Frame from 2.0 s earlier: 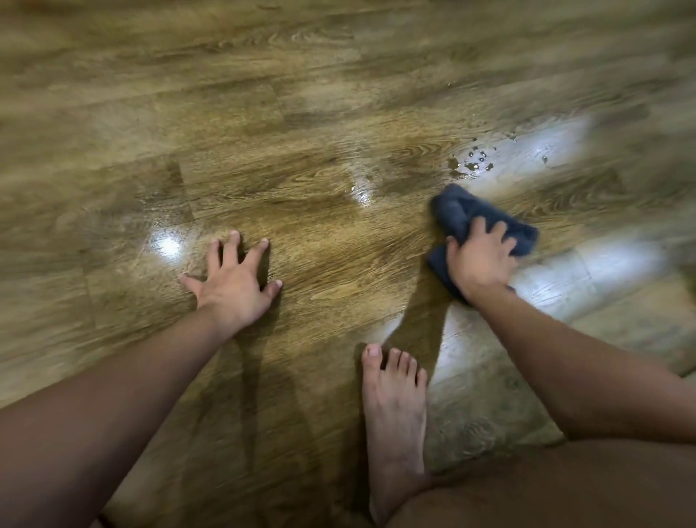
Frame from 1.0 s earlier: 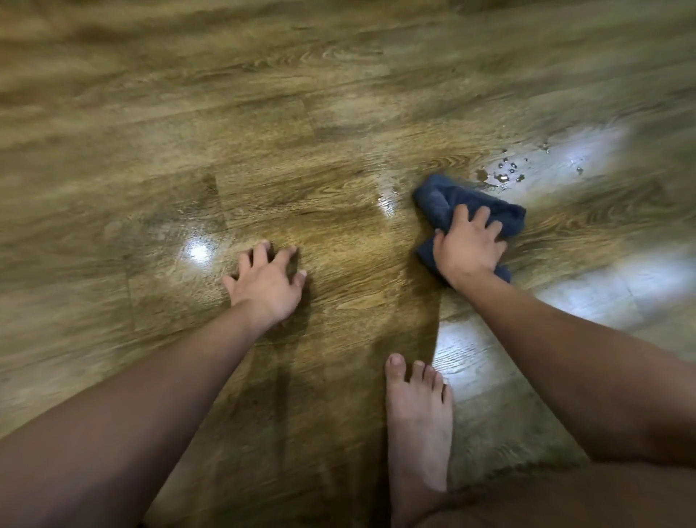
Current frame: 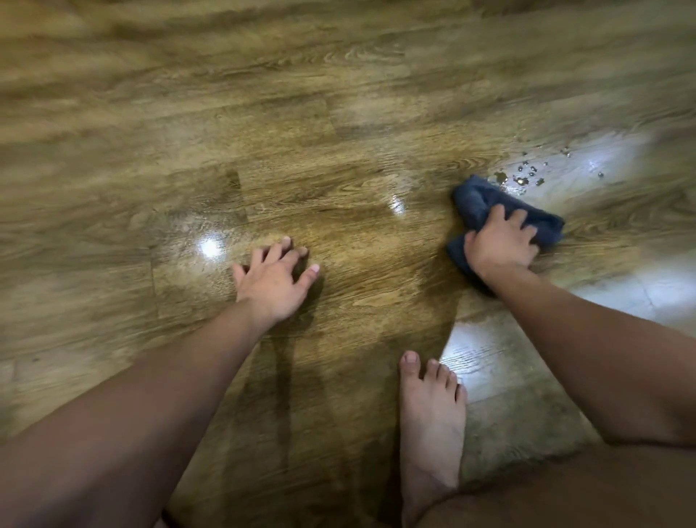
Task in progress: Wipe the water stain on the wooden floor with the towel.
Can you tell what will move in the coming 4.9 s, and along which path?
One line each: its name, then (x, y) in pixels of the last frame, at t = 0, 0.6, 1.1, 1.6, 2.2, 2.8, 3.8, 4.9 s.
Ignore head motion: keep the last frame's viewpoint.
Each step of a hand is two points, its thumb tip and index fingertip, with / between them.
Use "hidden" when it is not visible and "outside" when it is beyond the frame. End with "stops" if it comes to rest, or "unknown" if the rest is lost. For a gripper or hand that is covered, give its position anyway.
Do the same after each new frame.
dark blue towel: (498, 223) (351, 281) (500, 241) (391, 271) (336, 153) (282, 272) (174, 330) (126, 308)
left hand: (318, 263)/(303, 250) (313, 263)/(302, 252) (371, 281)/(362, 254) (308, 239)/(301, 196) (238, 224)/(225, 183) (169, 265)/(148, 227) (73, 255)/(69, 238) (42, 250)/(56, 248)
right hand: (471, 234)/(495, 218) (355, 320)/(354, 291) (473, 253)/(503, 239) (405, 313)/(399, 272) (319, 169)/(318, 137) (316, 278)/(270, 278) (187, 347)/(153, 343) (134, 327)/(103, 318)

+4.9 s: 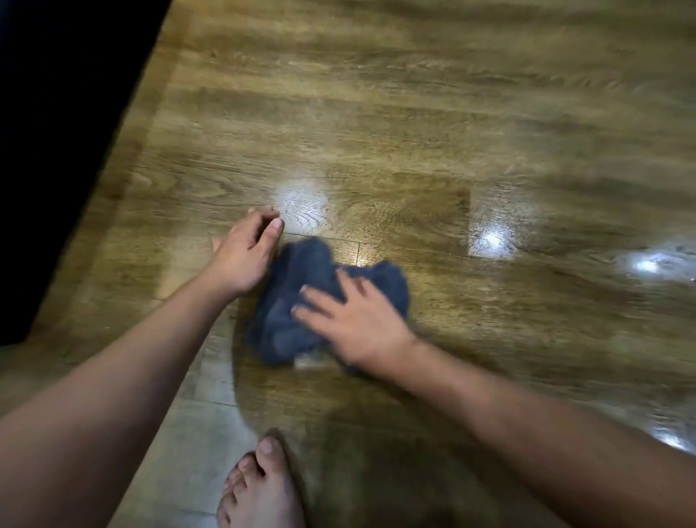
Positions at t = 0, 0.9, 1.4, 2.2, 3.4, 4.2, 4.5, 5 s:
dark blue towel: (321, 299) (292, 362) (376, 358) (394, 302) (586, 427) outside outside (448, 449)
left hand: (278, 218)/(278, 215) (289, 187)/(312, 224) (287, 248)/(284, 267) (303, 270)/(297, 264) (516, 360)/(519, 335) (552, 407)/(575, 391) (544, 405)/(574, 394) (516, 360)/(518, 352)
right hand: (330, 328)/(300, 303) (278, 391)/(279, 351) (434, 287)/(458, 256) (350, 328)/(366, 277) (555, 466)/(573, 404) (660, 482)/outside outside (423, 494)/(419, 436)

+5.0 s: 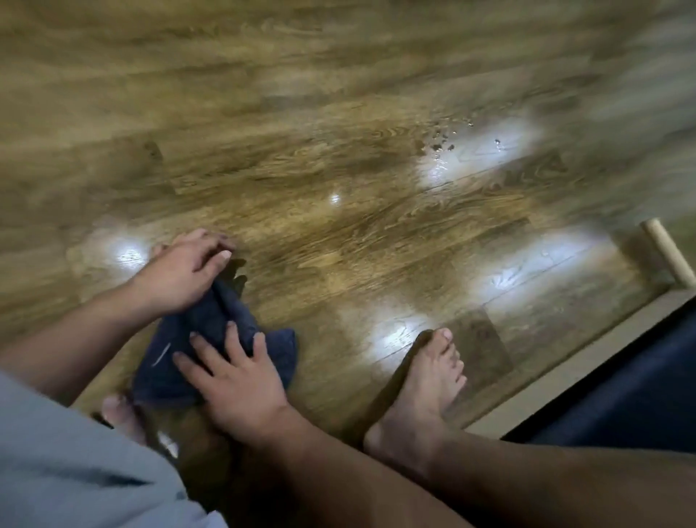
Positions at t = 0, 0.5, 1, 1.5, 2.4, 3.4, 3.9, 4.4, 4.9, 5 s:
dark blue towel: (212, 348) (361, 201) (95, 312) (198, 105) (114, 133) (132, 81) (54, 208) (23, 45) (9, 106) (29, 46)
left hand: (226, 252)/(235, 248) (65, 242)/(59, 227) (30, 197)/(31, 206) (69, 141)/(69, 148) (20, 99)/(28, 86) (23, 111)/(30, 94) outside outside outside outside
right hand: (209, 395)/(194, 356) (346, 207)/(360, 184) (107, 342)/(71, 336) (181, 129)/(180, 90) (119, 179)/(86, 133) (148, 108)/(110, 70) (67, 240)/(29, 224) (14, 71)/(0, 33) (28, 136)/outside (27, 67)/(12, 31)

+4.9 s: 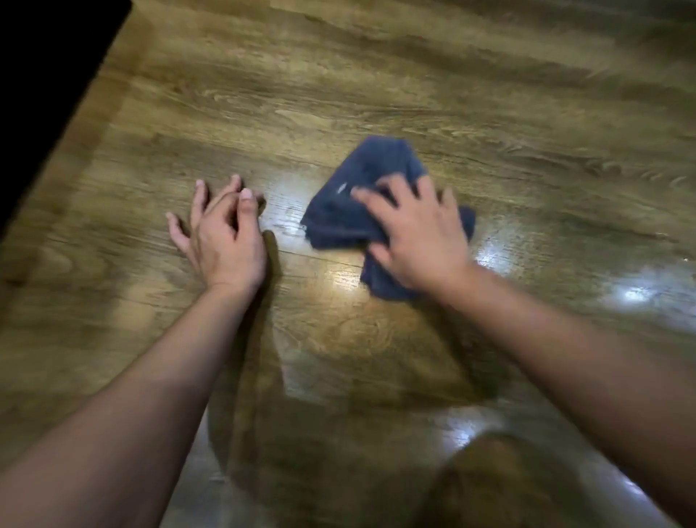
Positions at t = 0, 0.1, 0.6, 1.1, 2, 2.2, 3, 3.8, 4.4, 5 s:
dark blue towel: (381, 212) (428, 142) (256, 412) (294, 200) (390, 260) (551, 285) outside (669, 338) outside outside
left hand: (245, 193)/(258, 197) (256, 192)/(260, 196) (215, 217)/(183, 183) (193, 189)/(190, 176) (342, 215)/(319, 198) (499, 243)/(483, 217) (601, 204)/(599, 183) (597, 205)/(595, 178) stops
right hand: (372, 241)/(365, 183) (408, 159)/(418, 116) (249, 462)/(218, 428) (271, 226)/(262, 174) (359, 294)/(363, 233) (513, 310)/(533, 252) (664, 267)/outside (617, 360)/(659, 314) outside (676, 301)/outside

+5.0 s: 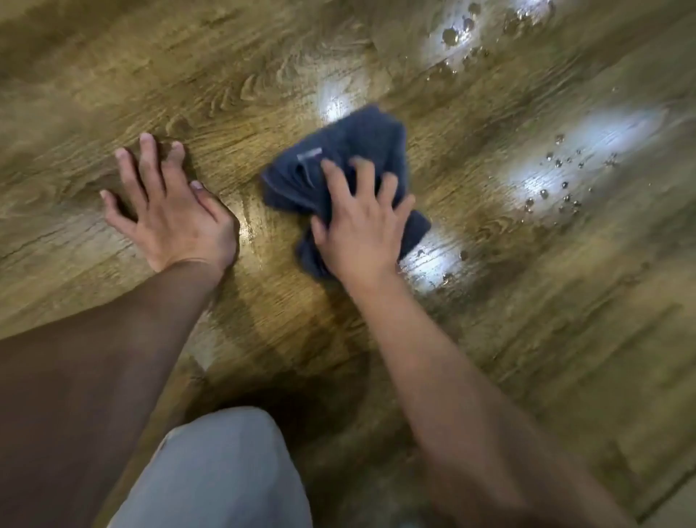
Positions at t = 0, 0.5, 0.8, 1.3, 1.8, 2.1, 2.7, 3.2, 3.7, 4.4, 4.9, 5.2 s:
dark blue towel: (348, 187) (411, 319) (445, 367) (428, 194) (446, 302) (605, 210) (456, 313) (611, 222) (694, 123) (639, 176) outside (633, 189)
left hand: (192, 187)/(174, 150) (274, 196)/(271, 161) (337, 219)/(331, 183) (340, 218)/(333, 183) (394, 223)/(396, 199) (394, 218)/(394, 193) (454, 225)/(464, 212) (581, 186)/(584, 163) (584, 167)/(574, 131) (576, 165)/(579, 121) (580, 160)/(580, 119) (571, 167)/(580, 118)
right hand: (316, 219)/(334, 167) (379, 359)/(405, 309) (411, 387)/(445, 349) (393, 219)/(423, 174) (413, 332)/(442, 288) (589, 210)/(630, 197) (420, 341)/(451, 296) (576, 228)/(606, 198) (678, 124)/outside (607, 197)/(637, 155) (670, 120)/outside (595, 216)/(626, 168)

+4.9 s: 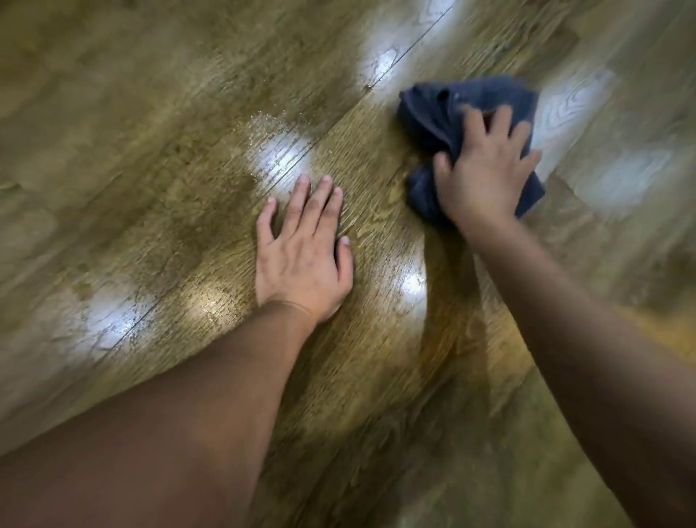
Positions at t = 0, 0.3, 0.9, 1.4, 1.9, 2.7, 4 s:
dark blue towel: (473, 144) (417, 248) (475, 199) (545, 190) (409, 324) (457, 309) (462, 279)
left hand: (342, 233)/(329, 185) (336, 243)/(328, 185) (334, 234)/(329, 185) (332, 234)/(331, 184) (334, 234)/(333, 184) (338, 234)/(337, 185) (351, 242)/(369, 208)
right hand: (441, 154)/(468, 112) (388, 290)/(400, 227) (442, 219)/(469, 169) (521, 194)/(554, 159) (389, 371)/(394, 311) (425, 347)/(446, 291) (435, 317)/(452, 258)

